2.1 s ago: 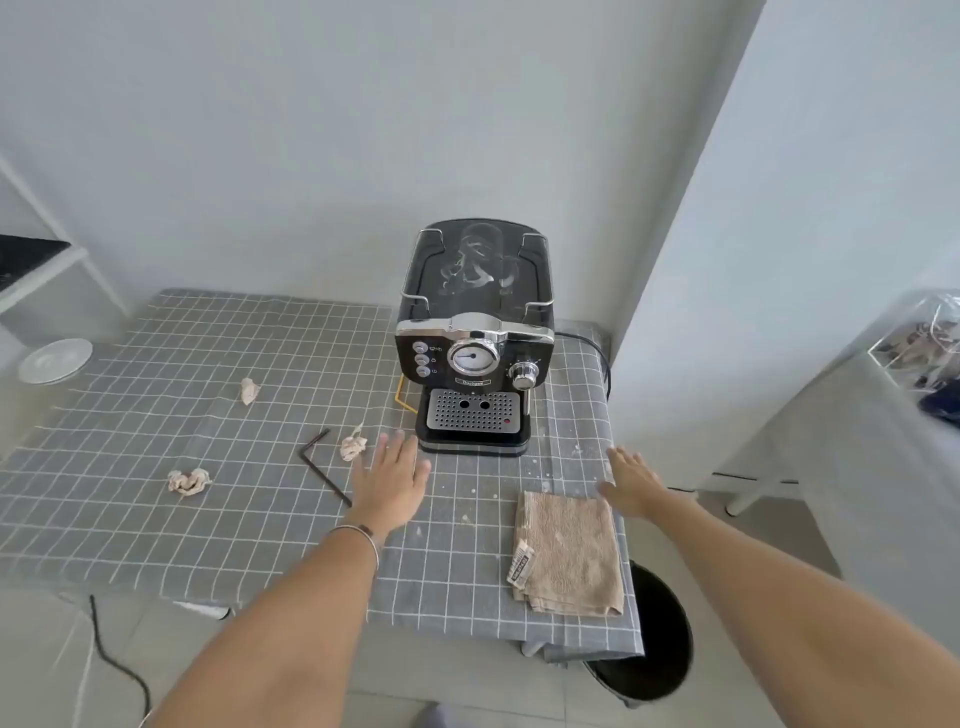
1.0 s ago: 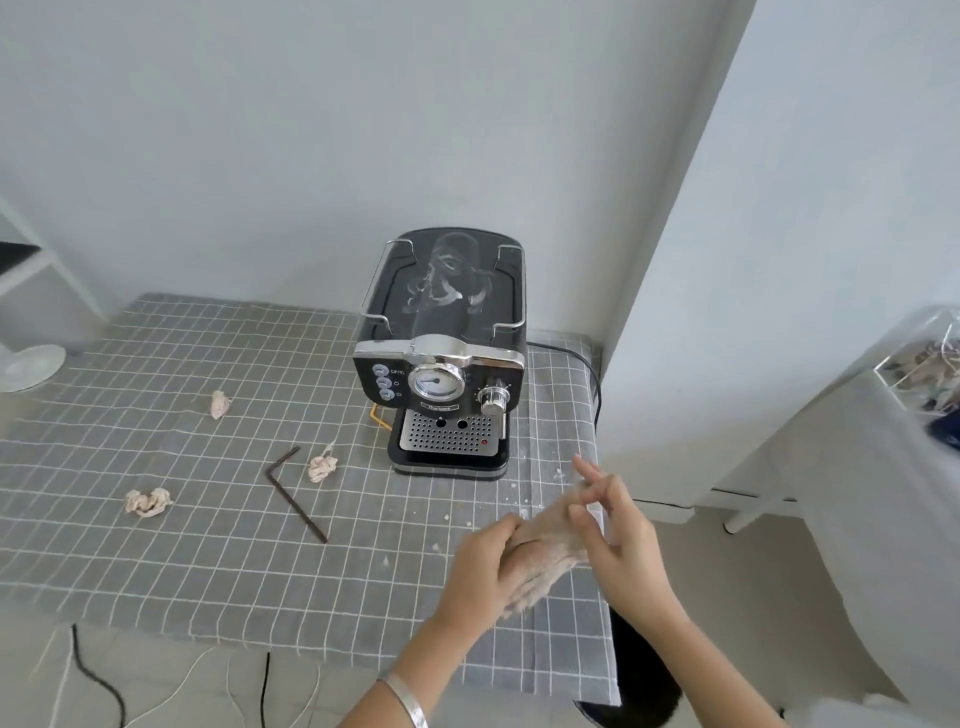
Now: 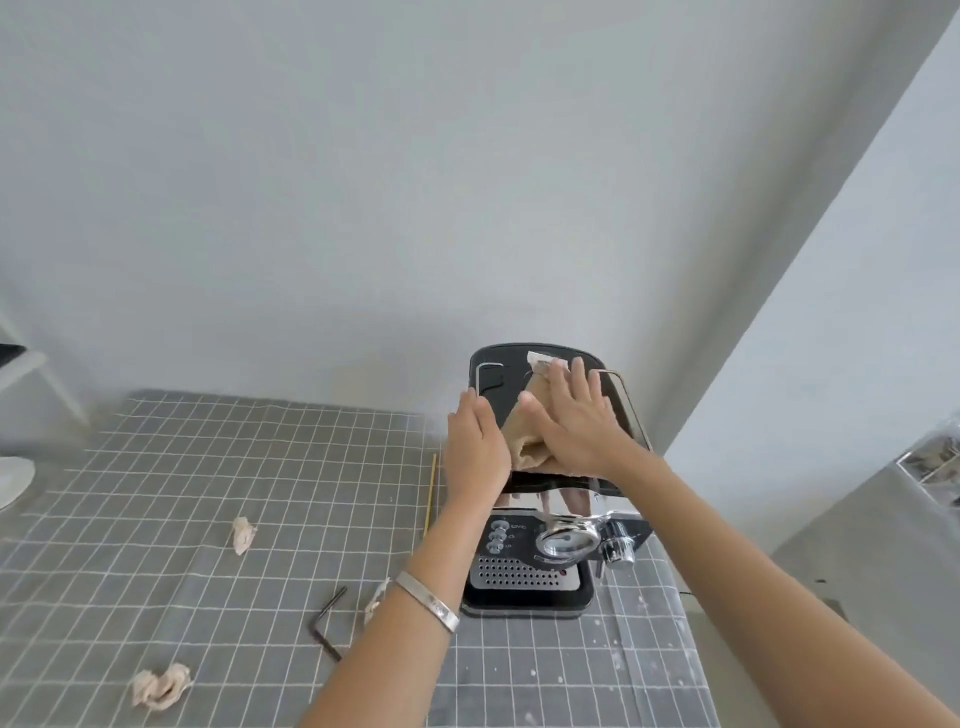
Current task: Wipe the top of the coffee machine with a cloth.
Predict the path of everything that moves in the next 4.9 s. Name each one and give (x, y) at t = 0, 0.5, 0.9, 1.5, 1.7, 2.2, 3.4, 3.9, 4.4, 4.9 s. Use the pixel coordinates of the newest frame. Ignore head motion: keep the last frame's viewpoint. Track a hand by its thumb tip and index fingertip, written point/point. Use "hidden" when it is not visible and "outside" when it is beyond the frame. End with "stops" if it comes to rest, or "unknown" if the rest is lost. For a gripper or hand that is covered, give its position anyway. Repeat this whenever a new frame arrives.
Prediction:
beige cloth: (528, 425) (515, 430) (532, 456) (521, 451) (508, 439) (521, 399) (516, 420) (515, 414) (516, 415) (526, 412)
left hand: (479, 397)/(496, 402) (476, 406)/(474, 386) (476, 407)/(473, 384) (476, 410)/(476, 385) (476, 410)/(481, 381) (475, 408)/(475, 384) (475, 412)/(476, 386) (475, 410)/(472, 386) (486, 408)/(481, 373) (495, 410)/(488, 373)
right hand: (523, 394)/(552, 361) (515, 402)/(505, 382) (535, 416)/(513, 402) (508, 406)/(504, 412) (488, 394)/(478, 406) (534, 355)/(526, 350) (508, 385)/(510, 363) (509, 393)/(510, 366) (517, 388)/(515, 366) (526, 384)/(522, 364)

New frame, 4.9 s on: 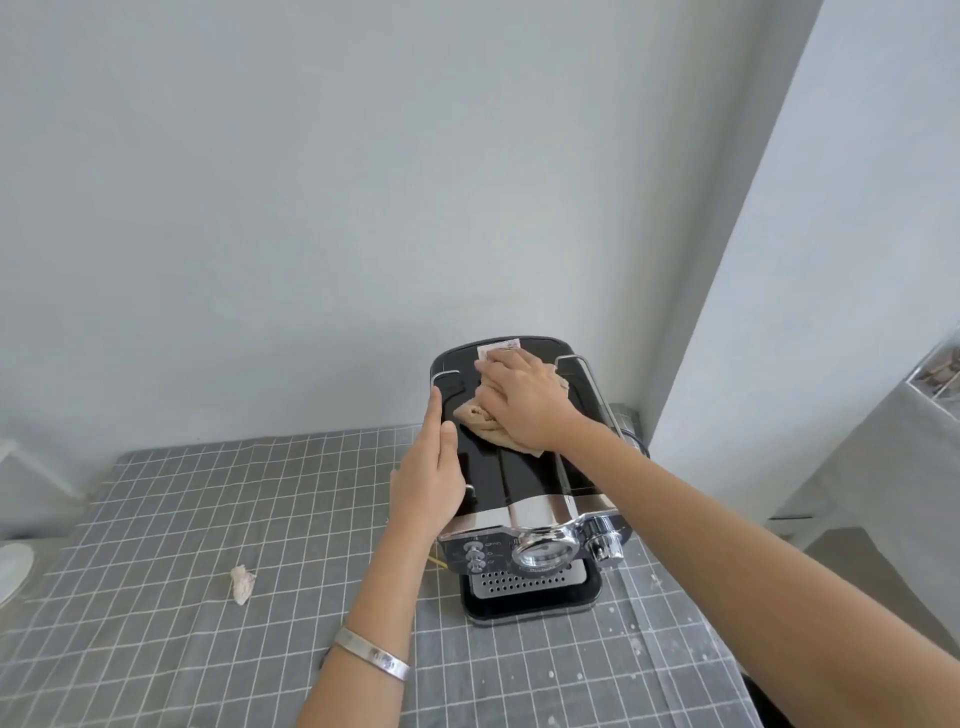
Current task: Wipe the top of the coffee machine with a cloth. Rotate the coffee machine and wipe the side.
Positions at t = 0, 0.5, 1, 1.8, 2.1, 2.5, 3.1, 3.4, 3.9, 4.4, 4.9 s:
beige cloth: (487, 416) (499, 420) (508, 439) (589, 553) (643, 563) (692, 693) outside stops
black coffee machine: (522, 488) (522, 488) (522, 488) (522, 488) (522, 488) (522, 488) (522, 488) (529, 476) (545, 464) (591, 465) (587, 476)
left hand: (451, 422)/(439, 383) (456, 420)/(445, 384) (458, 417)/(446, 383) (448, 411)/(435, 380) (450, 413)/(436, 384) (448, 414)/(432, 385) (434, 417)/(444, 431) (432, 419)/(435, 416) (455, 372)/(476, 380) (559, 337)/(552, 354) (562, 344)/(560, 354)
right hand: (484, 386)/(480, 364) (487, 394)/(482, 380) (483, 416)/(507, 367) (559, 546)/(555, 495) (605, 548)/(594, 500) (670, 681)/(656, 634) (659, 420)/(642, 430) (610, 393)/(609, 420) (643, 400)/(638, 421) (636, 459)/(625, 479) (609, 468)/(598, 490)

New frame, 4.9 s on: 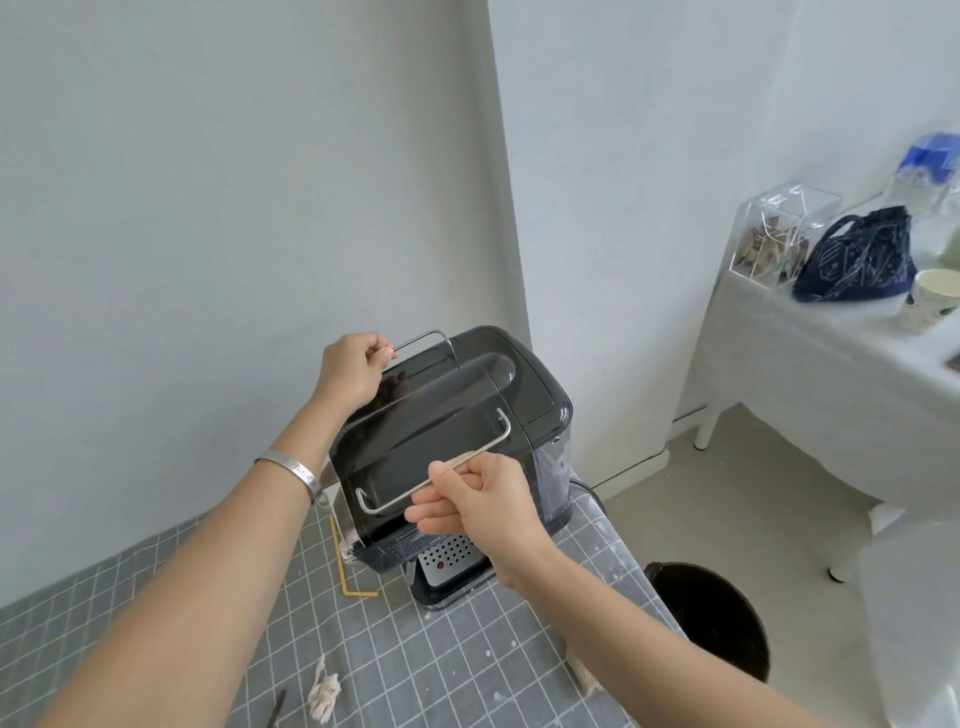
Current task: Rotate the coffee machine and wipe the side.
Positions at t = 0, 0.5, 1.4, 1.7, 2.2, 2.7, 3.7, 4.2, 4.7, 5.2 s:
beige cloth: (585, 672) (593, 641) (563, 472) (554, 459) (515, 510) (524, 493) (567, 514) (573, 461) (564, 461) (561, 387)
left hand: (386, 348)/(391, 357) (506, 423)/(520, 378) (521, 431)/(531, 386) (521, 431)/(532, 386) (518, 424)/(530, 383) (506, 438)/(524, 385) (513, 442)/(533, 389) (518, 442)/(531, 387) (527, 432)/(520, 374) (521, 430)/(531, 384)
right hand: (432, 463)/(427, 488) (575, 672)/(576, 627) (581, 442)/(565, 421) (589, 433)/(592, 402) (555, 493)/(582, 482) (540, 482)/(577, 476) (555, 518)/(583, 509) (605, 477)/(580, 454) (594, 470)/(562, 457) (624, 392)/(555, 373)

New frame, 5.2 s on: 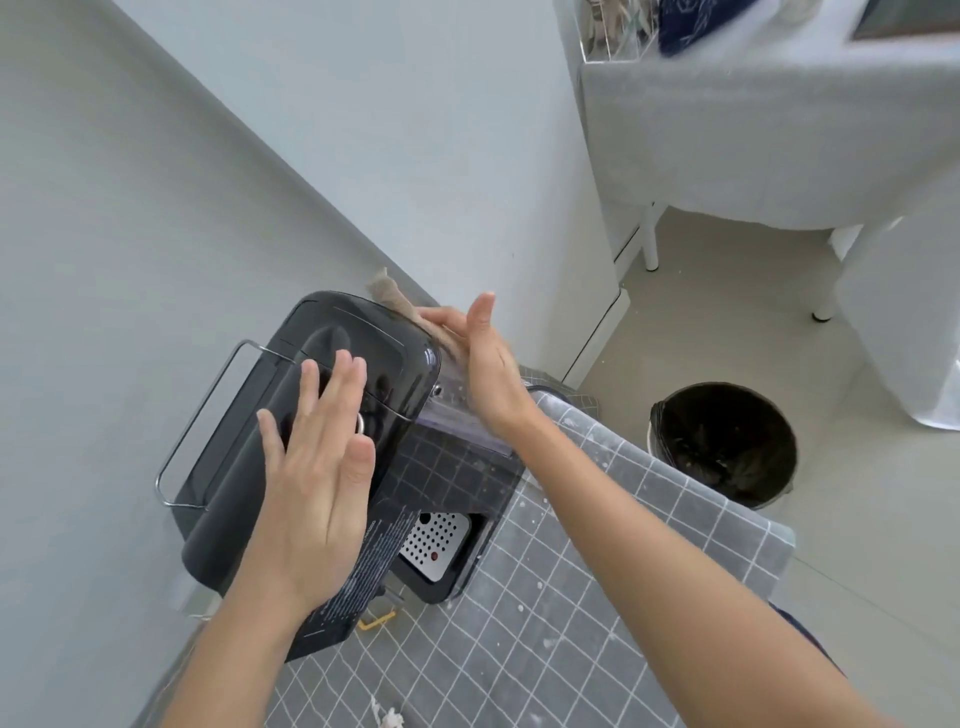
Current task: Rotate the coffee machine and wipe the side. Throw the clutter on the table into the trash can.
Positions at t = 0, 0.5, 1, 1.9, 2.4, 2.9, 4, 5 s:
beige cloth: (427, 321) (481, 440) (516, 432) (560, 612) stops
black coffee machine: (348, 473) (348, 473) (348, 473) (348, 473) (366, 473) (315, 462) (337, 464) (320, 470)
left hand: (364, 427)/(361, 352) (362, 425)/(357, 350) (365, 425)/(357, 349) (146, 439)/(176, 414) (187, 402)/(216, 411) (136, 513)/(143, 514) (163, 562)/(165, 559) outside
right hand: (488, 290)/(409, 310) (505, 346)/(455, 333) (520, 367)/(484, 373) (465, 534)/(456, 557) (333, 469)/(323, 502) (285, 345)/(279, 362) (253, 328)/(281, 329) (308, 631)/(348, 600)

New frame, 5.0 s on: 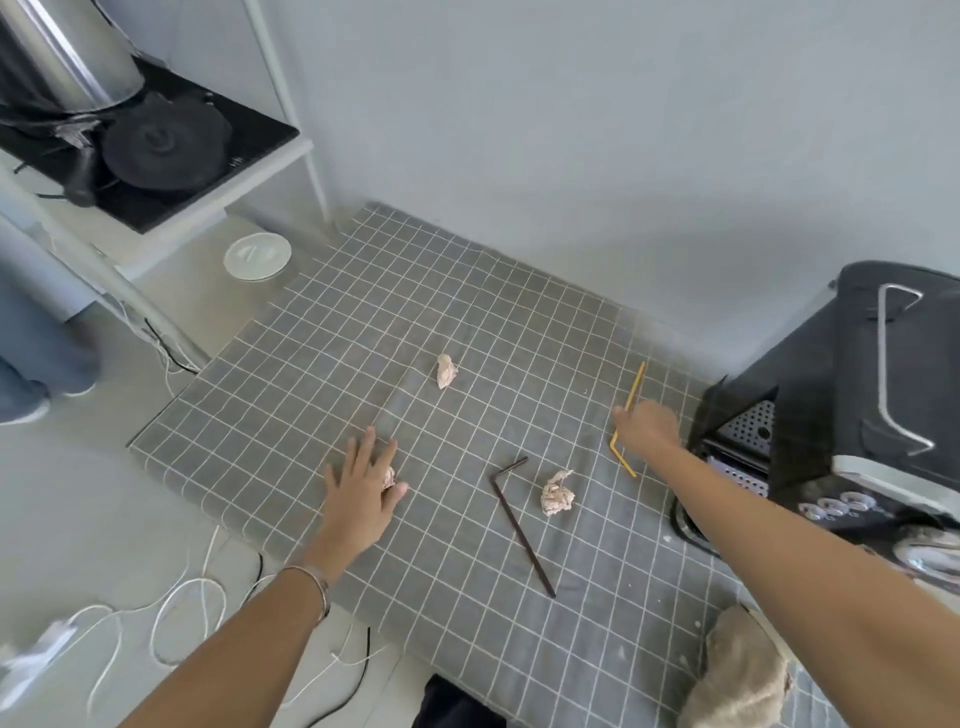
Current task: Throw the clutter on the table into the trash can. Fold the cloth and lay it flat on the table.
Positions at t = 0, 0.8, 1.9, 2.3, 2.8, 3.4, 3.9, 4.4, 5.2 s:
beige cloth: (741, 672) (741, 672) (741, 672) (741, 672) (741, 672) (741, 672) (741, 672) (729, 690) (782, 710)
yellow bent straw: (627, 408) (615, 426) (686, 530) outside outside outside outside hidden hidden
dark brown bent straw: (518, 528) (518, 528) (578, 531) outside outside hidden hidden hidden hidden
crumpled tissue: (387, 479) hidden hidden outside outside hidden hidden hidden hidden
crumpled tissue: (557, 494) (557, 494) (688, 582) outside outside hidden hidden hidden hidden
left hand: (402, 480)/(392, 441) (453, 384)/(460, 384) (530, 489)/(516, 507) outside outside outside outside (690, 638)/(692, 621) (768, 688)/(766, 657)
right hand: (617, 404)/(636, 430) (648, 470)/(639, 458) (691, 562)/(696, 578) outside outside outside outside (778, 685)/(774, 664) outside/(832, 714)

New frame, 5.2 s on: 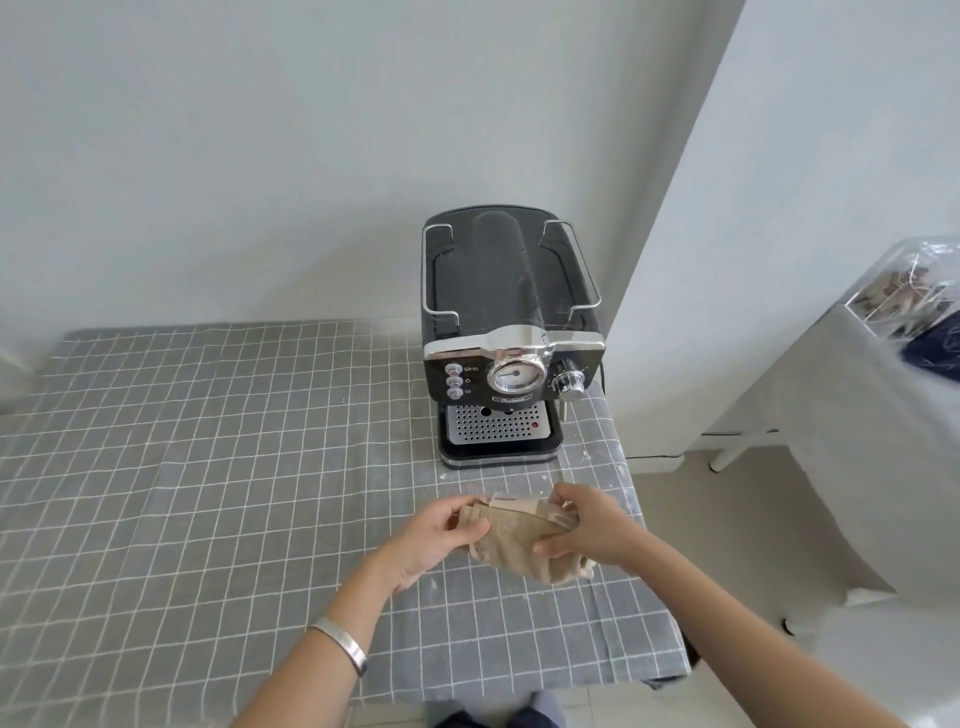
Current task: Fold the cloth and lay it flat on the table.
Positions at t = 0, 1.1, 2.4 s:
beige cloth: (522, 540) (513, 535) (580, 575)
left hand: (494, 530)/(499, 511) (509, 582)/(502, 557) (574, 585)/(556, 530)
right hand: (536, 554)/(548, 520) (557, 539)/(565, 556) (597, 570)/(612, 519)

